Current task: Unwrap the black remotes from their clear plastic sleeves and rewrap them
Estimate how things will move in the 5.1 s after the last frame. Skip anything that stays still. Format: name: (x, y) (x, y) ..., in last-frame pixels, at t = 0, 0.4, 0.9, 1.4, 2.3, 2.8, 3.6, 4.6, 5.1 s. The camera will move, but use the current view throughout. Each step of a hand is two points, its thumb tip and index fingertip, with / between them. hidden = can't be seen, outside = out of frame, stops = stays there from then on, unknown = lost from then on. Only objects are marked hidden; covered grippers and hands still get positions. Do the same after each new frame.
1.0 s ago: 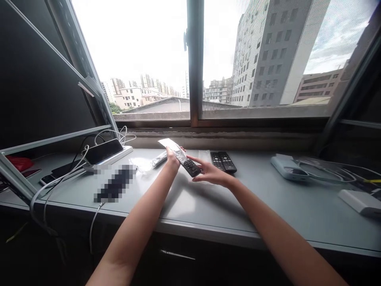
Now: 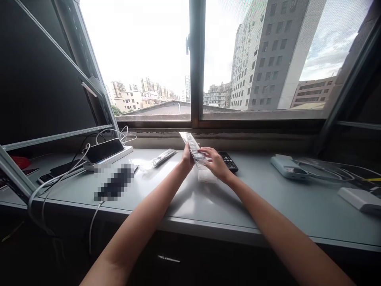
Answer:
black remote control: (196, 153) (200, 153) (203, 152) (203, 151) (191, 154) (178, 158) stops
clear plastic sleeve: (193, 149) (199, 150) (201, 150) (202, 149) (190, 154) (178, 157) (175, 162) stops
left hand: (187, 141)/(200, 142) (194, 141)/(207, 145) (196, 142)/(209, 148) (200, 141)/(206, 148) (186, 151)/(190, 151) (177, 154)/(178, 155) (181, 162)/(175, 154) (176, 159)/(168, 151) (177, 157)/(168, 153)
right hand: (200, 161)/(196, 151) (205, 159)/(199, 147) (209, 155)/(204, 147) (212, 154)/(206, 148) (203, 161)/(196, 158) (201, 165)/(194, 165) (202, 165)/(196, 166) (227, 157)/(227, 154) (219, 157)/(219, 154)

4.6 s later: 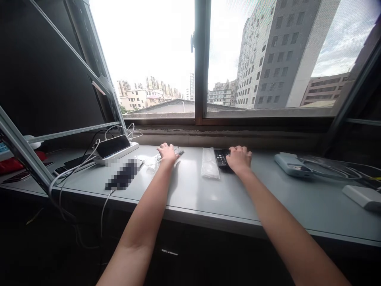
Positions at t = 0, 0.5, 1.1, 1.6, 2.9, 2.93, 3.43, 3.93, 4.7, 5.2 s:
clear plastic sleeve: (210, 163) (210, 163) (209, 163) (205, 152) (203, 148) (203, 148) (193, 145) (201, 150) (195, 147) (191, 145)
left hand: (179, 155)/(172, 147) (180, 153)/(172, 150) (206, 159)/(201, 161) (203, 153)/(201, 155) (193, 137)/(203, 145) (192, 137)/(203, 144) (181, 133)/(199, 140) (188, 136)/(203, 142) (185, 135)/(196, 140) (176, 136)/(186, 133)
right hand: (230, 154)/(230, 151) (222, 154)/(222, 151) (212, 165)/(212, 167) (205, 160)/(205, 157) (208, 151)/(206, 155) (207, 152)/(206, 156) (203, 160)/(200, 157) (205, 155)/(200, 149) (204, 164)/(192, 155) (206, 160)/(192, 152)

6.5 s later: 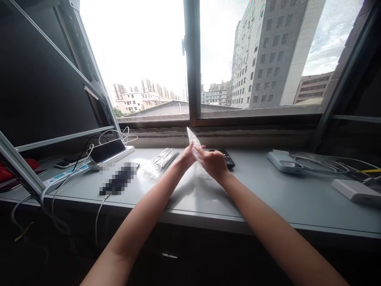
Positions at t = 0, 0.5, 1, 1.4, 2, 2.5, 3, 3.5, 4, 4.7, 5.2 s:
black remote control: (228, 160) (228, 160) (228, 160) (223, 156) (211, 142) (190, 154) (188, 155) (186, 150) (185, 155) (184, 153) (189, 147)
clear plastic sleeve: (195, 145) (183, 144) (170, 140) (169, 143) (165, 146) (163, 148) (164, 145) (172, 143) (175, 139) (180, 141) (190, 140)
left hand: (192, 141)/(201, 142) (174, 138)/(185, 136) (163, 133)/(172, 133) (163, 138)/(169, 135) unknown
right hand: (202, 157)/(196, 145) (200, 158)/(192, 150) (209, 152)/(205, 147) (224, 158)/(224, 156) (215, 149)/(214, 142) (204, 160)/(196, 154) (201, 163)/(195, 156) (194, 159)/(197, 142) (188, 168)/(193, 142) (189, 167)/(190, 145) (197, 154)/(199, 140)

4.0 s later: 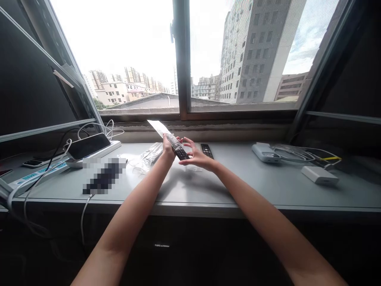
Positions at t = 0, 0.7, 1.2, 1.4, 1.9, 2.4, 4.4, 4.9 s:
black remote control: (177, 148) (177, 146) (183, 140) (188, 140) (189, 136) (194, 138) (174, 154) (174, 153)
clear plastic sleeve: (165, 133) (170, 135) (180, 134) (185, 134) (187, 132) (191, 134) (174, 153) (172, 156)
left hand: (163, 133)/(174, 134) (168, 134)/(179, 134) (182, 132)/(192, 134) (190, 135)/(196, 138) (192, 134)/(200, 139) (197, 136)/(205, 143) (176, 145)/(176, 146) (177, 150)/(174, 147)
right hand: (179, 162)/(183, 137) (180, 161)/(180, 139) (188, 148)/(190, 134) (193, 146)/(191, 133) (195, 145)/(190, 135) (203, 143)/(196, 136) (188, 154)/(183, 159) (190, 154)/(185, 159)

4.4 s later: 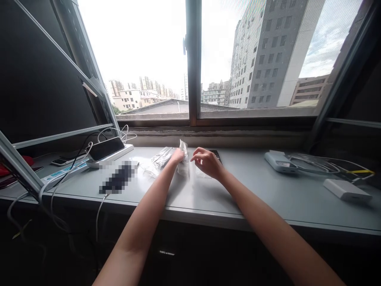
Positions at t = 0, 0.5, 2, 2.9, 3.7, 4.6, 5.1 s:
black remote control: (183, 159) (182, 158) (174, 160) stops
clear plastic sleeve: (183, 158) (181, 161) (172, 163) stops
clear plastic sleeve: (202, 170) (202, 170) (199, 160) (192, 142) (186, 143) (189, 143) (188, 146)
left hand: (185, 149)/(184, 151) (185, 155)/(183, 151) (191, 160)/(193, 158) (186, 140)/(202, 143) (181, 138)/(196, 138) (183, 140)/(198, 142) (183, 141)/(193, 143)
right hand: (197, 160)/(191, 164) (199, 159)/(193, 164) (199, 170)/(197, 169) (200, 153)/(194, 152) (201, 156)/(195, 152) (202, 153)/(201, 159) (201, 154)/(200, 156)

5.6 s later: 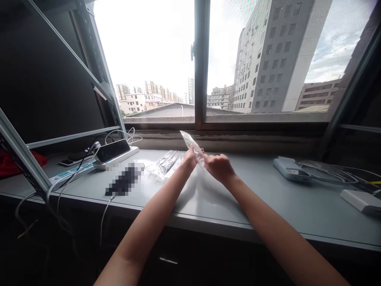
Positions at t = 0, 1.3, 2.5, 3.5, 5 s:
black remote control: hidden (220, 160) (196, 156) (188, 158) (202, 151)
clear plastic sleeve: (193, 148) (171, 149) (168, 146) (169, 146) (199, 146)
left hand: (191, 144)/(199, 145) (165, 145)/(173, 140) (159, 144)/(172, 139) (165, 143)/(176, 142) (195, 140)/(208, 144)
right hand: (209, 161)/(207, 161) (224, 167)/(223, 164) (202, 164)/(198, 155) (198, 174)/(194, 152) (206, 157)/(205, 142)

